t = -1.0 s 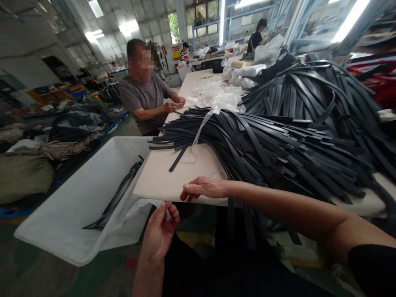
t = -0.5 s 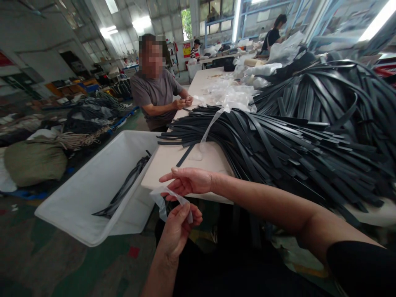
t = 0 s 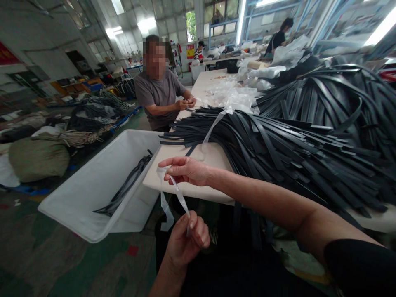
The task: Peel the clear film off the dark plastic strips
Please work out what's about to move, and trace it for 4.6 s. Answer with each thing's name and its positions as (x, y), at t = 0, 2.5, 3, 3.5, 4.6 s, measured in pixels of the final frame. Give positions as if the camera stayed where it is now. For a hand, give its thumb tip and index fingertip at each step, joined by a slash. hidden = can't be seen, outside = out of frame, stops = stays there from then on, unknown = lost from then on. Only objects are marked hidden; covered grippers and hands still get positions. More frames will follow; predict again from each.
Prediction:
clear plastic film sleeve: (165, 175) (192, 189) (235, 171) (198, 197) (151, 198)
dark plastic strip: hidden hidden (258, 210) (236, 235) (194, 207)
left hand: (188, 215)/(190, 230) (215, 195)/(213, 193) (242, 171)/(241, 173) (212, 204)/(213, 203) (158, 198)/(161, 198)
right hand: (165, 172)/(159, 166) (293, 137)/(283, 129) unknown

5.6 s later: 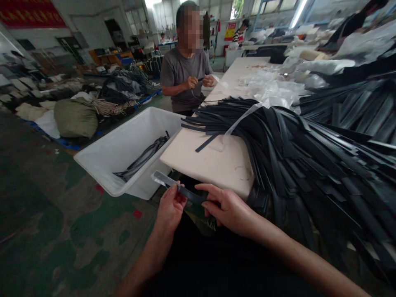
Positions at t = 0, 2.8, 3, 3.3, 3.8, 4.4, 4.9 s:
clear plastic film sleeve: (163, 179) (205, 227) (194, 235) (202, 252) (216, 249) (211, 208) (182, 231)
dark plastic strip: (193, 196) (206, 226) (195, 235) (199, 251) (209, 248) (207, 208) (182, 231)
left hand: (175, 183)/(175, 185) (154, 189)/(156, 183) (149, 185)/(151, 181) (185, 195)/(187, 193) (206, 210)/(206, 210) (212, 201)/(215, 207) (187, 198)/(191, 199)

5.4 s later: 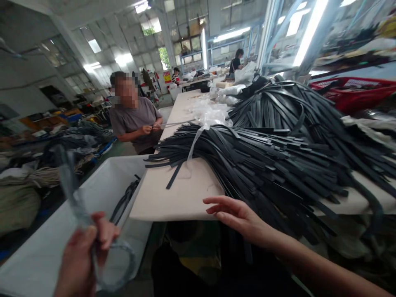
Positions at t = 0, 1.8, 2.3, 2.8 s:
dark plastic strip: (108, 264) (93, 199) hidden hidden
clear plastic film sleeve: (194, 144) (194, 144) (199, 133) (209, 134)
right hand: (214, 214)/(203, 203) (172, 166)/(164, 157) (191, 151)/(192, 148) (191, 156)/(187, 161)

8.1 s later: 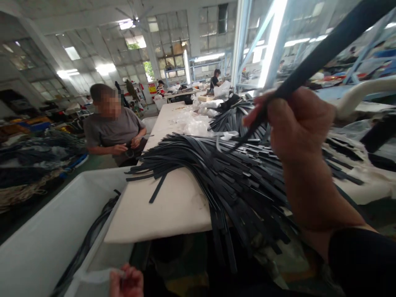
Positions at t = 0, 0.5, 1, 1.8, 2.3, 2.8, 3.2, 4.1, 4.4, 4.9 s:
clear plastic film sleeve: hidden (104, 264) (104, 272) (103, 265) (82, 287) outside outside outside outside outside
dark plastic strip: (285, 89) (151, 249) (154, 254) (137, 269) (127, 290) outside outside outside outside outside
right hand: (259, 108)/(247, 109) (164, 250)/(172, 255) (165, 255)/(173, 257) (156, 272)/(142, 257) (146, 288)/(129, 271) outside outside outside outside outside

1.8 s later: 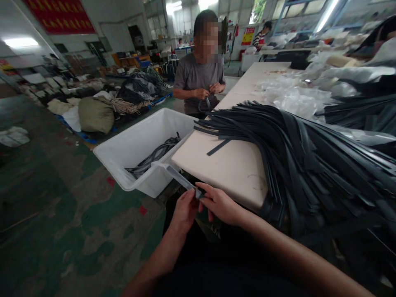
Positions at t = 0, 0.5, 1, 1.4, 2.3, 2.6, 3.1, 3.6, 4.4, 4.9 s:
clear plastic film sleeve: (173, 172) (161, 175) (134, 173) (100, 226) (162, 208) (169, 208) (175, 206) (180, 244) (237, 260) (212, 224)
dark plastic strip: (193, 190) (184, 196) (175, 200) (178, 222) (191, 215) (201, 218) (179, 208) (180, 244) (246, 262) (214, 219)
left hand: (189, 186)/(190, 188) (179, 190)/(181, 191) (154, 188)/(151, 191) (167, 221)/(164, 225) (167, 209)/(165, 210) (173, 209)/(172, 210) (185, 210)/(188, 210) (128, 207)/(129, 200) unknown
right hand: (204, 202)/(195, 186) (195, 205)/(186, 187) (188, 207)/(182, 202) (196, 217)/(200, 225) (214, 235)/(196, 221) (228, 227)/(213, 224) (194, 219)/(186, 222) (243, 236)/(235, 249) (235, 156)/(221, 159) (216, 174)/(203, 177)

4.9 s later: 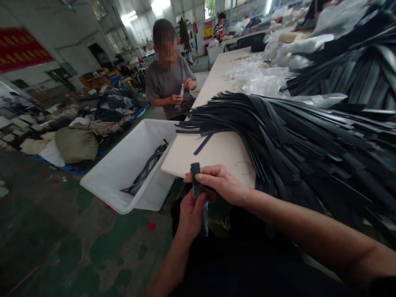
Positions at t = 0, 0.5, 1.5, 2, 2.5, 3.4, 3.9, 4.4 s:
clear plastic film sleeve: (204, 223) (182, 257) hidden hidden hidden hidden hidden hidden
dark plastic strip: (203, 219) (180, 257) (148, 167) hidden hidden hidden hidden hidden
dark plastic strip: hidden hidden hidden hidden (282, 144) (339, 183) (359, 129) (314, 60)
left hand: (205, 193)/(208, 192) (167, 206)/(172, 206) unknown
right hand: (195, 174)/(186, 181) (209, 158)/(205, 158) (214, 133)/(205, 125) (252, 109)/(256, 104) (264, 114)/(259, 117) (373, 198)/(298, 188) (339, 100)/(340, 105) (297, 82)/(301, 88)

